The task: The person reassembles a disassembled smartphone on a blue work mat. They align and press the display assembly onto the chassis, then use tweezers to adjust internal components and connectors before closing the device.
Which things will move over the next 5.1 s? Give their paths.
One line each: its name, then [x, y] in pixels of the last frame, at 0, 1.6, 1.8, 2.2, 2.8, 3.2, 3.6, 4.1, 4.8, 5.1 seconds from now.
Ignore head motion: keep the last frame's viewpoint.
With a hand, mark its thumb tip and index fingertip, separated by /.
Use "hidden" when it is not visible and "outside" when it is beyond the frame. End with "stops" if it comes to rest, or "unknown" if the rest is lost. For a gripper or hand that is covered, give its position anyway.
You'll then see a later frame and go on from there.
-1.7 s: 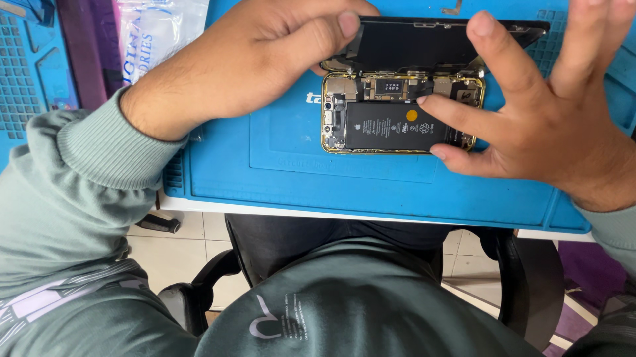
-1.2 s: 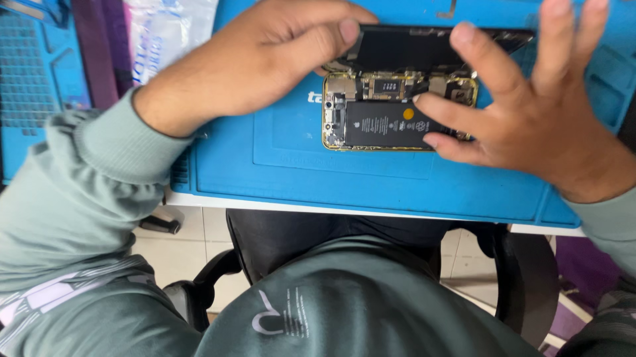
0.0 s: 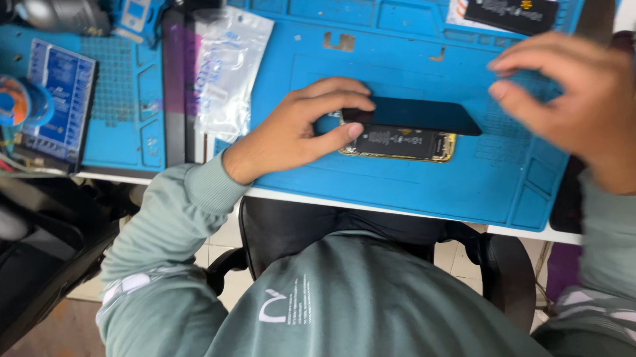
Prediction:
smartphone with opened black display: [402, 127] [401, 131] [401, 128] [403, 128] [402, 128] [400, 128] [402, 127] [402, 126] [402, 113] [403, 111]
metal tweezers: hidden hidden hidden hidden [452, 85] [398, 82] [394, 82] [400, 75] [539, 101] [438, 181]
small metal shield plate: [339, 42] [339, 42] [339, 42] [339, 42] [339, 42] [339, 42] [337, 37] [339, 26] [386, 97] [403, 123]
left hand: [357, 132]/[368, 109] [345, 149]/[355, 119] [349, 147]/[357, 116] [352, 150]/[361, 119] [355, 153]/[363, 121] [360, 153]/[365, 121] [359, 153]/[366, 121] [360, 152]/[366, 120] [367, 79]/[368, 79] [356, 72]/[349, 81]

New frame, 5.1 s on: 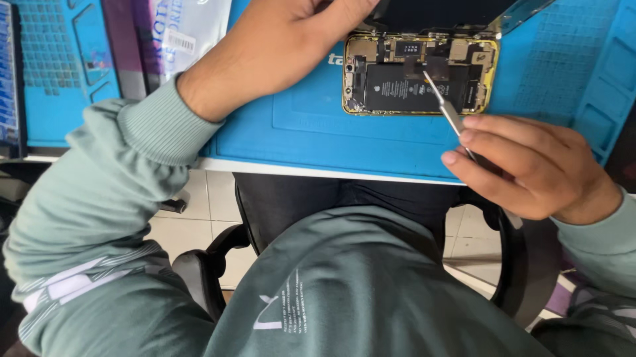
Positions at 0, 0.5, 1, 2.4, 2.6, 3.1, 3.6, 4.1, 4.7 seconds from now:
metal tweezers: [465, 139] [445, 136] [444, 133] [526, 77] [518, 72] [515, 68] [512, 73] [512, 73] [507, 69]
small metal shield plate: [426, 67] [408, 61] [403, 57] [403, 51] stops
left hand: outside/[355, 16] [366, 2]/[367, 17] [368, 4]/[376, 6] [369, 2]/[360, 29] [365, 3]/[363, 28] [361, 8]/[365, 23] [358, 10]/[373, 15] [353, 13]/[375, 14] [369, 7]/[361, 31]
right hand: [467, 151]/[452, 152] [438, 146]/[424, 144] [439, 148]/[424, 141] [523, 91]/[508, 72] [495, 75]/[518, 44] [480, 74]/[521, 46] [474, 81]/[509, 50] [473, 81]/[513, 50] [464, 73]/[506, 45]

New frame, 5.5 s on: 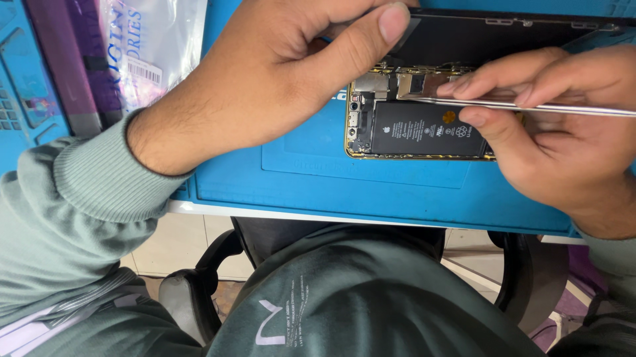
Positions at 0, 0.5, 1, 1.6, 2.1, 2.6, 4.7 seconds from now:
smartphone with opened black display: [440, 80] [440, 81] [440, 81] [439, 81] [439, 82] [439, 81] [456, 107]
left hand: [388, 30]/[383, 54] [381, 32]/[377, 59] [382, 33]/[376, 59] [378, 35]/[374, 60] [379, 36]/[368, 63] [377, 33]/[366, 63] [361, 134]/[386, 100]
right hand: [469, 104]/[529, 81] [474, 106]/[532, 84] [484, 103]/[542, 80] [476, 102]/[529, 76] [472, 103]/[528, 81] [469, 104]/[527, 81] [619, 84]/[621, 76]

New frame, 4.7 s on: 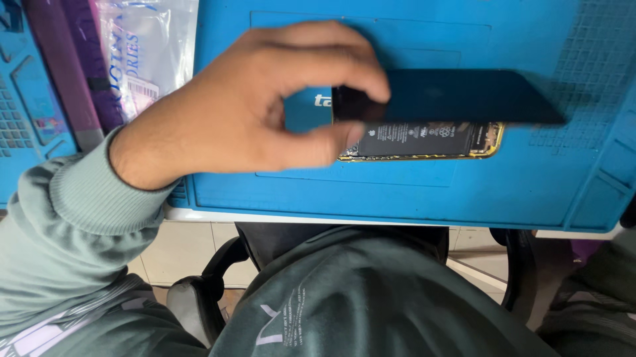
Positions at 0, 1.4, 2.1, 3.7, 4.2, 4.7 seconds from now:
smartphone with opened black display: [434, 109] [418, 113] [419, 107] [413, 117] [414, 116] [423, 113]
left hand: [347, 138]/[367, 105] [334, 166]/[395, 60] [339, 159]/[401, 47] [336, 98]/[370, 69] [336, 104]/[370, 72] [337, 139]/[378, 96]
right hand: [610, 77]/[612, 70] outside [462, 161]/[485, 54] unknown

